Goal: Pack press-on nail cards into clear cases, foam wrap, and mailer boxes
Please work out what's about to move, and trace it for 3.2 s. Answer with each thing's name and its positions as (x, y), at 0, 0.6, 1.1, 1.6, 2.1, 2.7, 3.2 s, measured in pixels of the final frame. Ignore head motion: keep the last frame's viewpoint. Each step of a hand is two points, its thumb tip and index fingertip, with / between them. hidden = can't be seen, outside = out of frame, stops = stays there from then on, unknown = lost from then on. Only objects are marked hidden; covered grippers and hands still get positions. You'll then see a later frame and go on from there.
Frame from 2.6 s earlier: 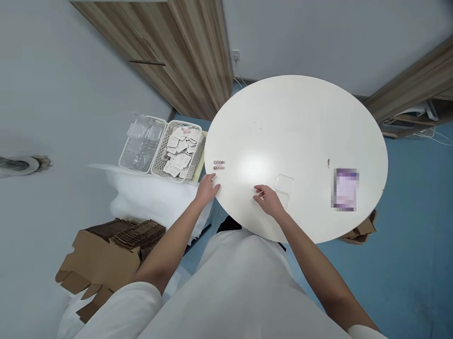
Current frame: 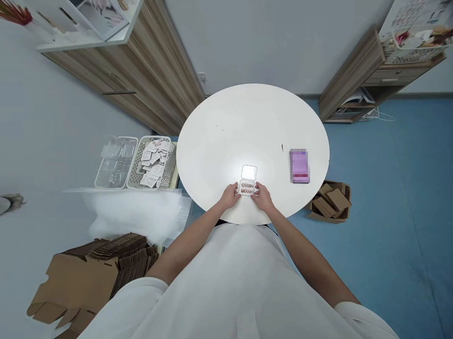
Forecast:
clear hinged plastic case: (248, 179) (251, 184) (257, 188) (251, 195) (252, 194) (247, 195) (246, 194)
press-on nail card: (247, 188) (251, 193) (256, 197) (252, 196) (252, 195) (248, 195) (245, 194)
left hand: (240, 196)/(239, 185) (244, 193)/(242, 189) (247, 197)/(245, 191) (244, 195)/(242, 190) (246, 199)/(246, 195) (241, 198)/(239, 193) (241, 203)/(239, 193)
right hand: (253, 196)/(255, 183) (258, 192)/(259, 184) (267, 182)/(262, 176) (261, 195)/(260, 185) (259, 197)/(261, 184) (254, 200)/(257, 189) (251, 202)/(255, 189)

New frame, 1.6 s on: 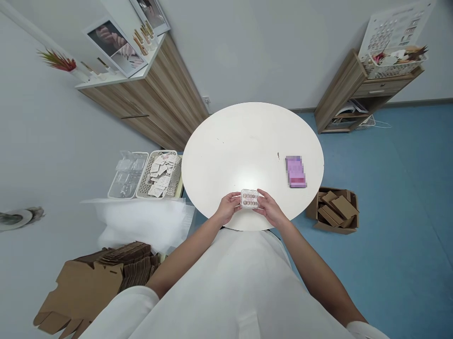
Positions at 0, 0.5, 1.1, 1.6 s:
right hand: (258, 199)/(257, 190) (257, 201)/(258, 188) (252, 204)/(255, 194) (250, 207)/(254, 195)

